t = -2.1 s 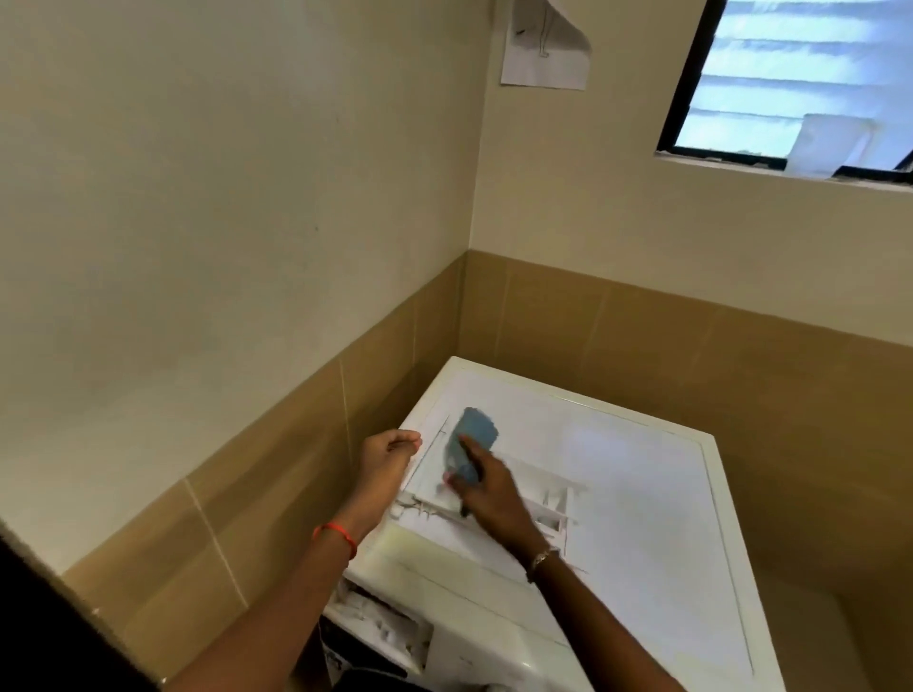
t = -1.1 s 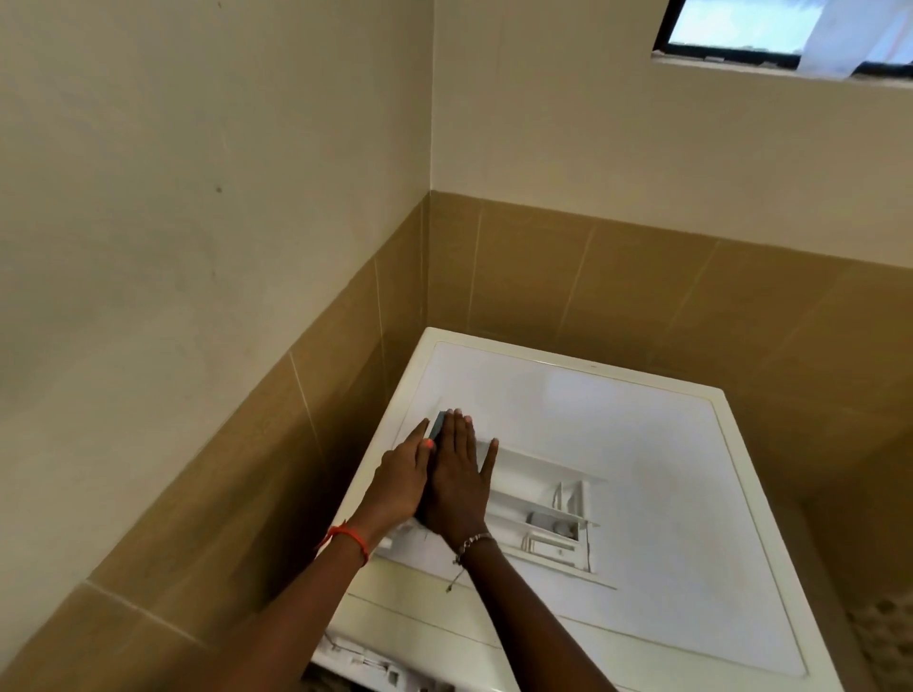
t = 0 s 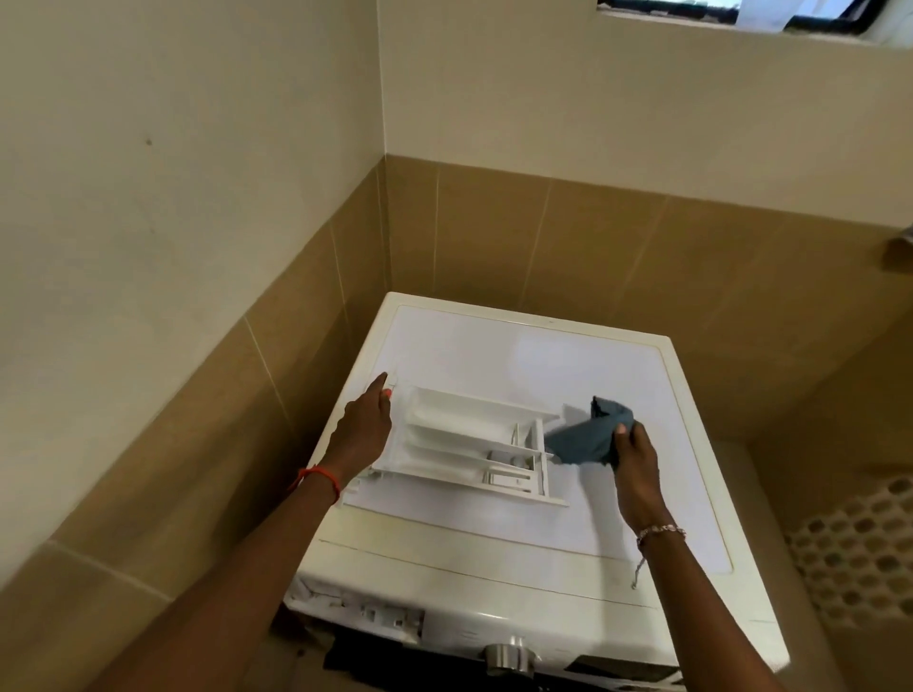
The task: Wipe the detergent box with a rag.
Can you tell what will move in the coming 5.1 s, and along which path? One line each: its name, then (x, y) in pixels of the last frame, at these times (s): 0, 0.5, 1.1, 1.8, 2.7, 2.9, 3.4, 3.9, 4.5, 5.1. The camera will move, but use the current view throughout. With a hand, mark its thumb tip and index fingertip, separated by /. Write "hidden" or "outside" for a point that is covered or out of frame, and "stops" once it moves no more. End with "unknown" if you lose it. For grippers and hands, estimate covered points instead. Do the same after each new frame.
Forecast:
blue rag: (592, 435) (421, 432) (414, 443) (502, 453) (470, 453) (444, 444) (505, 450) (423, 462) (491, 474) (538, 435)
right hand: (618, 426)/(604, 419) (429, 422)/(419, 406) (387, 433)/(405, 425) (483, 429)/(489, 431) (448, 451)/(437, 441) (474, 451)/(447, 438) (529, 435)/(505, 434) (447, 478)/(416, 444) (530, 509)/(486, 471) (556, 424)/(547, 432)

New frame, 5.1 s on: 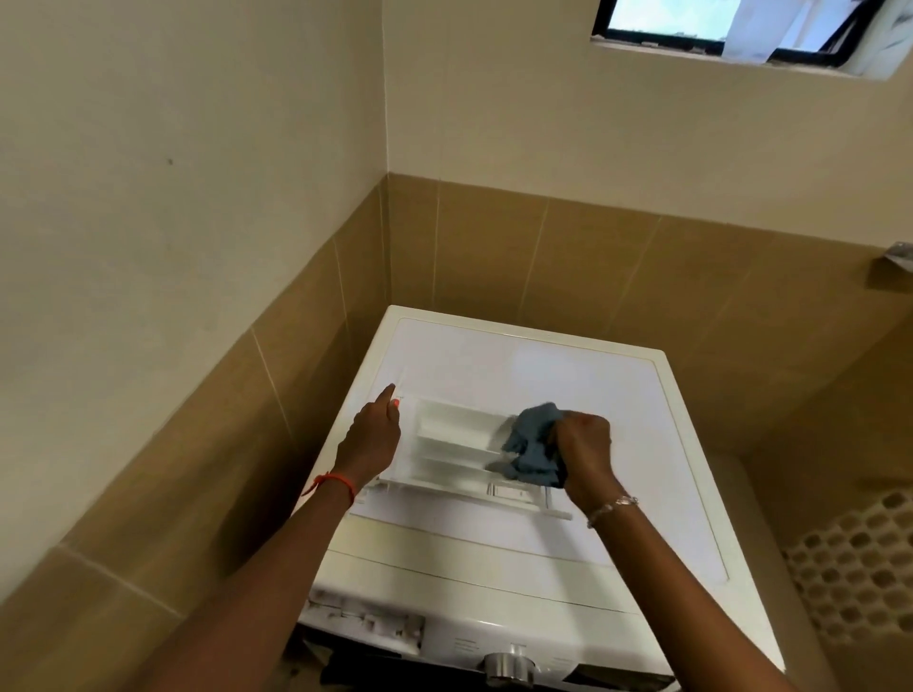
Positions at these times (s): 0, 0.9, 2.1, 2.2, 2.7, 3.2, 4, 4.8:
white detergent drawer: (464, 455) (463, 455) (454, 449) (455, 449) (455, 451) (477, 442) (475, 450) (472, 453)
blue rag: (536, 444) (439, 434) (501, 436) (504, 435) (547, 429) (563, 432) (595, 438) (466, 411)
left hand: (392, 399)/(391, 382) (395, 399)/(392, 382) (391, 399)/(389, 379) (390, 398)/(387, 380) (391, 400)/(389, 380) (409, 404)/(405, 369) (395, 396)/(409, 410) (404, 367)/(391, 350)
right hand: (554, 433)/(546, 440) (441, 441)/(443, 417) (509, 418)/(511, 388) (515, 421)/(511, 398) (563, 440)/(556, 432) unknown

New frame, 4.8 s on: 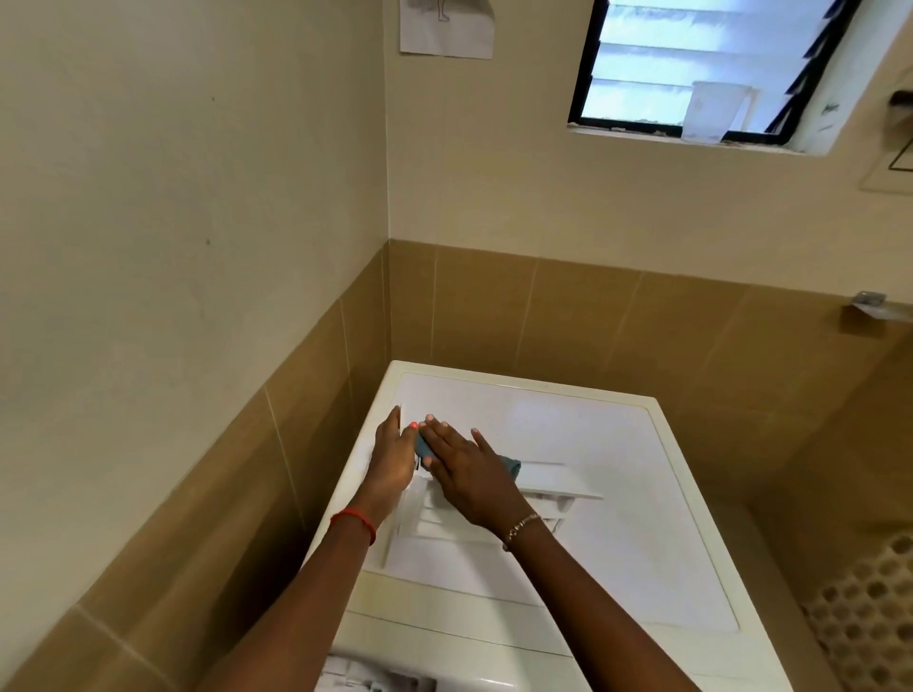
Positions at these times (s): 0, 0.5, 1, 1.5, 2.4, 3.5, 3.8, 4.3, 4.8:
white detergent drawer: (478, 502) (477, 506) (474, 499) (480, 505) (462, 519) (464, 514) (469, 518) (469, 521) (474, 531)
blue rag: (471, 459) (459, 454) (533, 456) (574, 494) (535, 495) (516, 526) (528, 526) (531, 535) (499, 534)
left hand: (411, 419)/(398, 403) (407, 424)/(397, 404) (407, 425)/(401, 405) (409, 432)/(423, 449) (422, 554)/(402, 480) (400, 493)/(389, 431) stops
right hand: (425, 452)/(422, 419) (463, 459)/(454, 435) (548, 458)/(537, 459) (574, 461)/(576, 494) (544, 470)/(525, 472) (513, 470)/(510, 465) (537, 478)/(528, 495) (534, 512)/(542, 517) (458, 570)/(459, 523)

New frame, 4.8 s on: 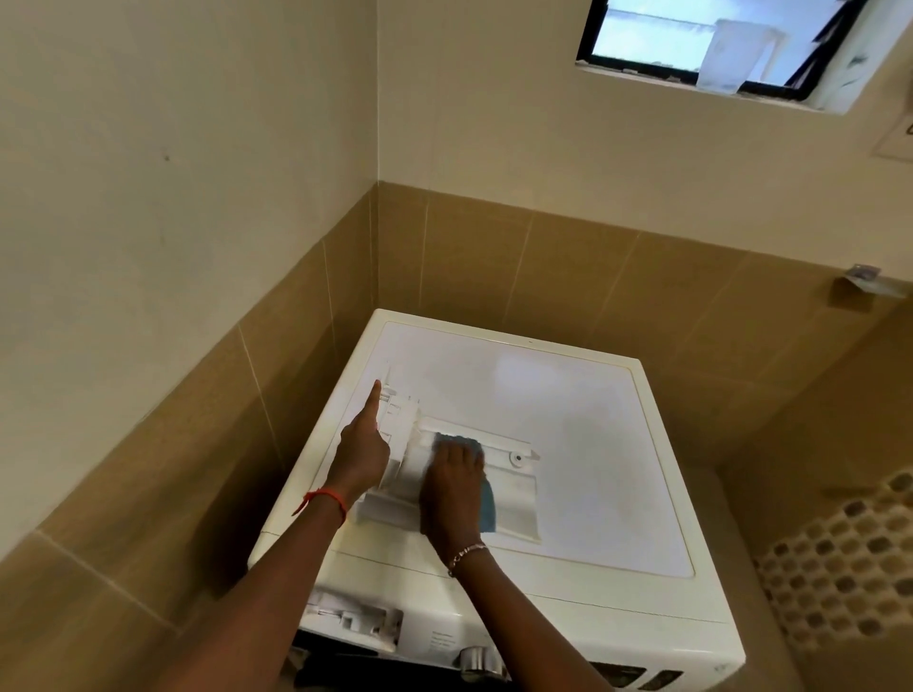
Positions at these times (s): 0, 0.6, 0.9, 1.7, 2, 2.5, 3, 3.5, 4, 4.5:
white detergent drawer: (448, 477) (446, 475) (445, 474) (447, 477) (450, 474) (450, 470) (463, 453) (458, 457) (469, 462) (456, 424)
blue rag: (472, 481) (485, 496) (530, 487) (378, 449) (387, 482) (506, 459) (555, 426) (430, 388) (553, 469) (552, 430)
left hand: (379, 436)/(372, 378) (383, 440)/(372, 382) (383, 434)/(365, 396) (366, 411)/(382, 418) (372, 415)/(389, 433) (406, 401)/(390, 397) (399, 414)/(399, 385) (391, 422)/(390, 392) (410, 418)/(406, 394) (402, 395)/(397, 363)
right hand: (430, 513)/(434, 469) (490, 466)/(489, 443) (570, 460)/(557, 451) (368, 419)/(390, 392) (390, 475)/(386, 428) (512, 434)/(491, 426) (570, 392)/(547, 390) (437, 398)/(434, 368) (558, 439)/(557, 443) (581, 377)/(559, 396)

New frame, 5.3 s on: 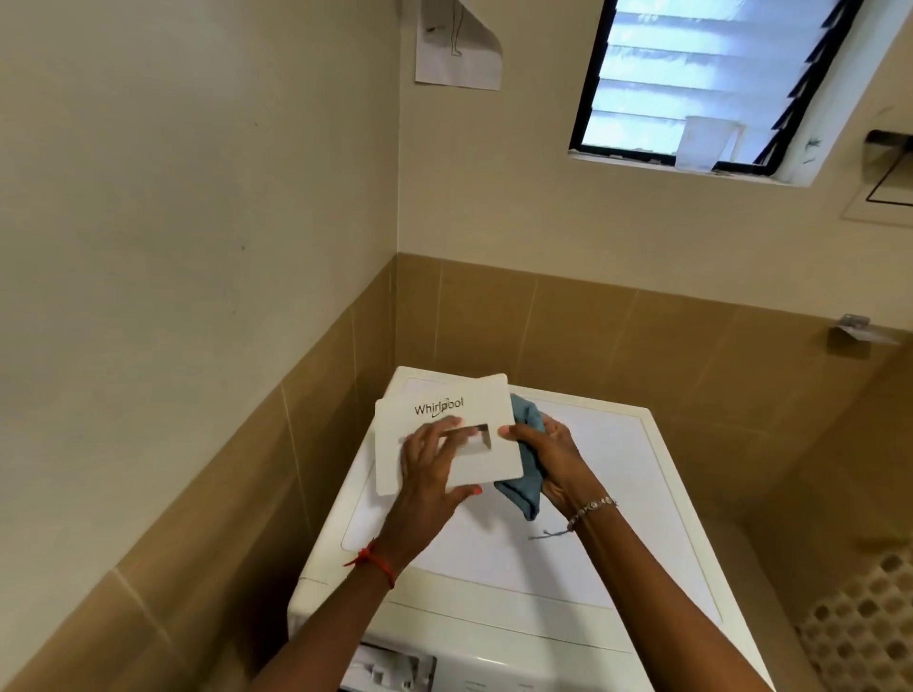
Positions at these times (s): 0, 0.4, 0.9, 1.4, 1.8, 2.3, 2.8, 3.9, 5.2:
white detergent drawer: (451, 435) (466, 469) (462, 478) (458, 483) (456, 483) (457, 482) (457, 482) (458, 480) (449, 475)
blue rag: (525, 459) (544, 517) (582, 552) (525, 559) (528, 528) (427, 507) (426, 531) (548, 559) (499, 495)
left hand: (488, 485)/(472, 425) (421, 474)/(416, 445) (420, 515)/(417, 495) (411, 523)/(410, 507) (402, 489)/(414, 488) (399, 485)/(414, 484) (433, 485)/(420, 500) (431, 505)/(427, 498) (438, 473)/(417, 503)
right hand: (497, 433)/(502, 415) (520, 496)/(516, 467) (580, 553)/(574, 522) (531, 530)/(528, 525) (542, 508)/(541, 497) (412, 542)/(412, 494) (416, 569)/(398, 521) (583, 591)/(557, 547) (446, 510)/(494, 477)

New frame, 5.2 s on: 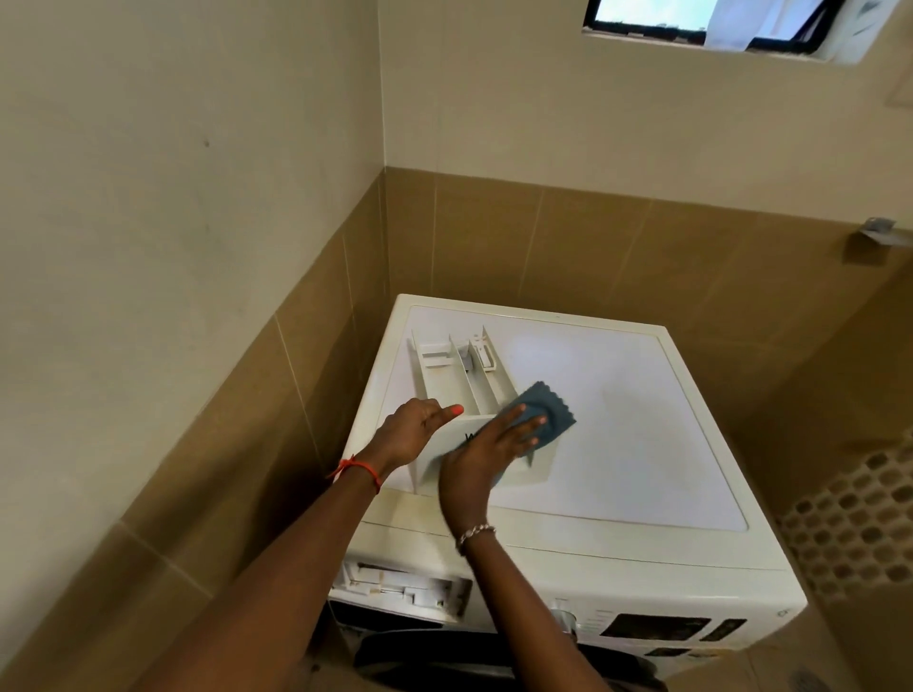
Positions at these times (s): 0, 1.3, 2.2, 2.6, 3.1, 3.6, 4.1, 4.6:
blue rag: (529, 421) (554, 491) (596, 495) (619, 478) (609, 400) (616, 380) (766, 410) outside
left hand: (463, 402)/(441, 433) (464, 448)/(449, 424) (527, 409)/(504, 358) (586, 458)/(567, 431) (569, 375)/(572, 362) (588, 374)/(576, 327) (725, 373)/(730, 353) outside
right hand: (473, 439)/(523, 403) (549, 494)/(552, 461) (589, 496)/(578, 463) (639, 495)/(634, 486) (666, 384)/(666, 389) (656, 392)/(644, 360) (836, 409)/(802, 392) outside

